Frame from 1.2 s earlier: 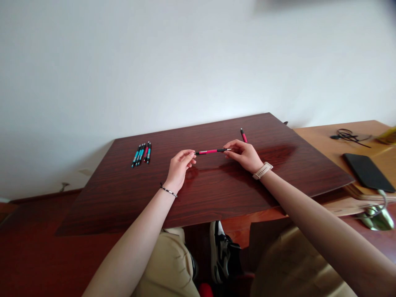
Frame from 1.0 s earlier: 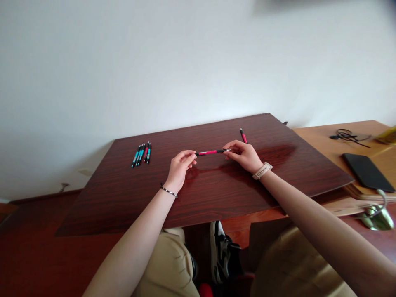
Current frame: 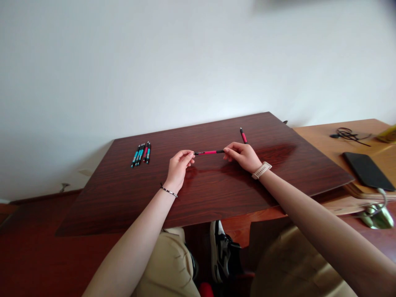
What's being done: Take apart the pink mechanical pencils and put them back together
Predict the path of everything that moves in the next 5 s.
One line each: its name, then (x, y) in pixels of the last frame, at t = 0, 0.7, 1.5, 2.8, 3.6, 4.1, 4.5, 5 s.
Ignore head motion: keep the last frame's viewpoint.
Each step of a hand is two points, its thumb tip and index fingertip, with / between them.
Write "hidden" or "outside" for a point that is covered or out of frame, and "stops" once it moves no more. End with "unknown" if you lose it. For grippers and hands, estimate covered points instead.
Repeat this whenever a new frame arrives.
left hand: (193, 155)/(193, 153) (198, 156)/(198, 156) (195, 152)/(196, 164) (200, 157)/(198, 158) (203, 160)/(202, 159) (203, 161)/(201, 159) (196, 155)/(199, 155) (194, 154)/(195, 152)

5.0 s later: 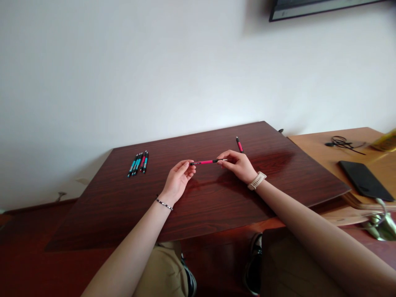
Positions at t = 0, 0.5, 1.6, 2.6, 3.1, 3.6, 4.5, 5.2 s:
right hand: (219, 163)/(219, 160) (218, 163)/(218, 158) (219, 162)/(219, 158) (219, 162)/(219, 151) (221, 160)/(221, 151) (221, 159)/(221, 151) (222, 157)/(218, 153) (223, 156)/(220, 154)

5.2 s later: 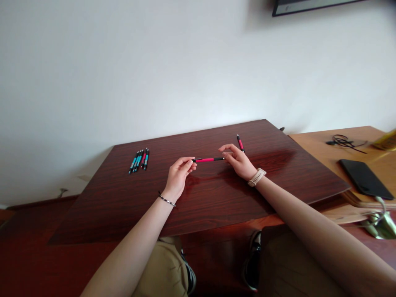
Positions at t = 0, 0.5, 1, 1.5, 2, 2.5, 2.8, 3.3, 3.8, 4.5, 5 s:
pink mechanical pencil: (208, 160) (209, 159) (209, 157) (209, 157) (209, 157) (212, 157) (214, 156) (216, 156) (219, 162) (218, 165) (218, 152)
left hand: (193, 162)/(194, 159) (194, 162)/(195, 160) (193, 162)/(195, 159) (192, 162)/(193, 158) (191, 162)/(193, 159) (195, 165)/(197, 161) (198, 167)/(200, 163) (200, 169)/(201, 161) (215, 181)/(217, 167) (220, 184)/(224, 166) (222, 166)/(223, 156)
right hand: (223, 154)/(220, 151) (225, 151)/(222, 151) (224, 155)/(221, 153) (223, 155)/(221, 154) (223, 155)/(222, 154) (225, 155)/(221, 150) (226, 152)/(220, 149) (227, 150)/(221, 149) (221, 152)/(214, 156) (215, 156)/(212, 159) (229, 149)/(225, 146)

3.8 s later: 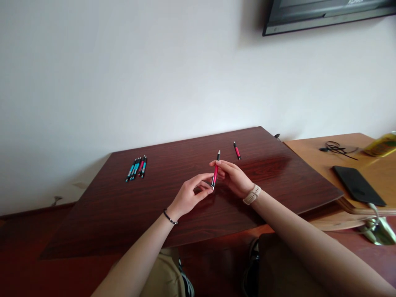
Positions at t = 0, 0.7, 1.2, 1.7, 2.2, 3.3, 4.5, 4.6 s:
pink mechanical pencil: (216, 171) (215, 173) (216, 159) (230, 147) (231, 147) (230, 146) (222, 141) (222, 141)
left hand: (212, 190)/(214, 176) (217, 193)/(221, 174) (219, 174)/(221, 164) (234, 159)/(236, 152) (234, 158)/(235, 152) (234, 161)/(235, 153) (234, 159)/(234, 146) (239, 158)/(240, 146)
right hand: (218, 161)/(211, 165) (212, 165)/(209, 168) (226, 158)/(222, 154) (218, 174)/(211, 166) (218, 174)/(211, 167) stops

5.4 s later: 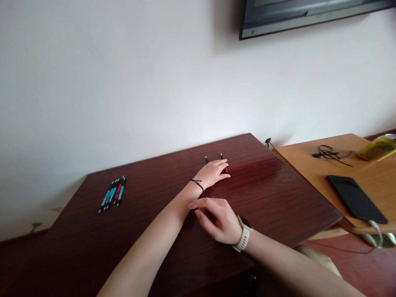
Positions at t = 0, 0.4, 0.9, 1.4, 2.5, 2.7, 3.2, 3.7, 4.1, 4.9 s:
left hand: (230, 176)/(230, 166) (224, 175)/(222, 165) (224, 177)/(222, 167) (223, 176)/(221, 167) (223, 176)/(221, 167) (223, 176)/(222, 167) (215, 177)/(215, 164) (147, 192)/(144, 182) (108, 208)/(103, 209) (114, 207)/(114, 208)
right hand: (199, 215)/(189, 211) (198, 216)/(188, 211) (198, 217)/(188, 212) (198, 218)/(188, 213) (198, 218)/(187, 215) (198, 218)/(187, 215) (198, 220)/(187, 217) (198, 220)/(188, 218) (195, 222)/(188, 218) (193, 222)/(187, 219)

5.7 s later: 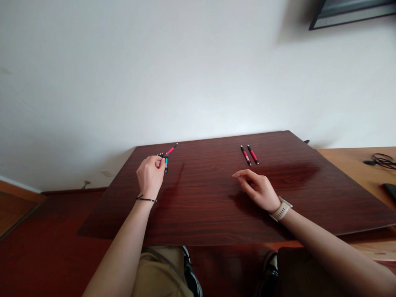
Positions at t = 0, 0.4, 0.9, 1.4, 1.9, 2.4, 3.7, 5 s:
pink mechanical pencil: (170, 151) (214, 175) (218, 175) (220, 173) (222, 175) (221, 175) stops
left hand: (164, 161)/(164, 164) (202, 172)/(202, 175) (206, 173)/(204, 174) (204, 171)/(203, 173) (206, 174)/(205, 174) (205, 173)/(205, 173) (202, 169)/(194, 182) (204, 170)/(198, 180)
right hand: (239, 180)/(234, 177) (240, 172)/(236, 166) (235, 182)/(231, 176) (237, 174)/(236, 177) (239, 171)/(241, 187) (236, 177)/(235, 177) (235, 178)/(233, 178) (235, 178)/(233, 179)

